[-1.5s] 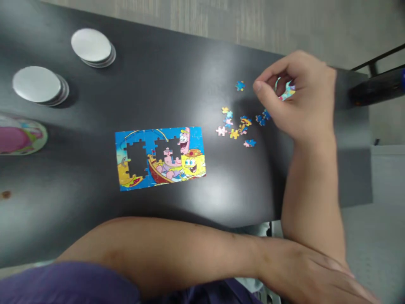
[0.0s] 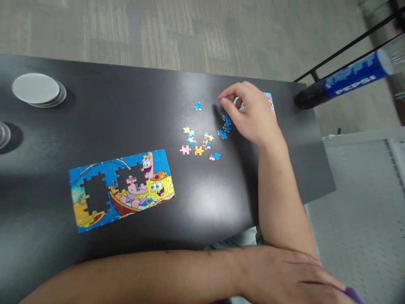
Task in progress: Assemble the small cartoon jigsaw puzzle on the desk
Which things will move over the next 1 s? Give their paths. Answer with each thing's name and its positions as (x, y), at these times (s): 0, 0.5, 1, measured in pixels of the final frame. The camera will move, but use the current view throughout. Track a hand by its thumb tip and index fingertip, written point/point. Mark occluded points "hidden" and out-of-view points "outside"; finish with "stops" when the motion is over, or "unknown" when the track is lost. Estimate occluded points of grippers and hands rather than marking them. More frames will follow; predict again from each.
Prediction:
right hand: (213, 100)/(214, 104) (225, 108)/(226, 109) (225, 137)/(230, 123)

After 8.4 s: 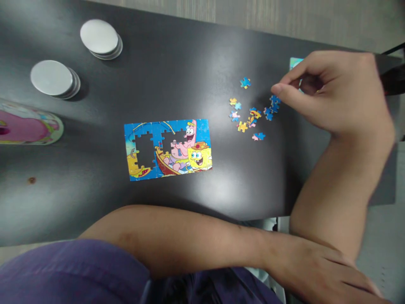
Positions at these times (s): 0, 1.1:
left hand: (328, 279)/outside outside
right hand: (281, 95)/(282, 95) (266, 107)/(276, 103)

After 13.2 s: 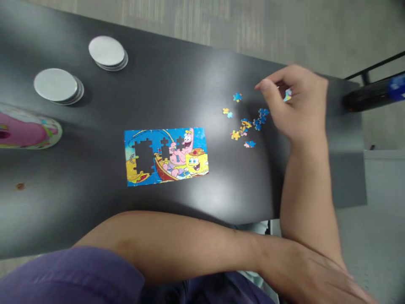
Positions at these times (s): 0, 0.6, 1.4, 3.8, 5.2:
blue jigsaw piece with pink tab: (250, 144) (250, 144) (245, 150) (178, 140) (180, 141)
left hand: (344, 281)/(350, 274) outside (340, 300)/outside unknown
right hand: (260, 84)/(257, 94) (249, 145)/(253, 137) (250, 150)/(246, 148) (176, 135)/(169, 136) (204, 114)/(211, 112)

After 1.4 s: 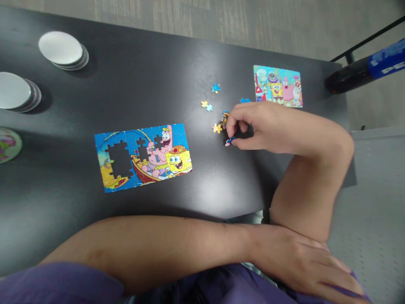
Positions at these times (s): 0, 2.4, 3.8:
blue jigsaw piece with pink tab: (229, 142) (155, 139) (156, 139)
right hand: (235, 142)/(231, 140) (151, 133)/(147, 136) (174, 108)/(185, 105)

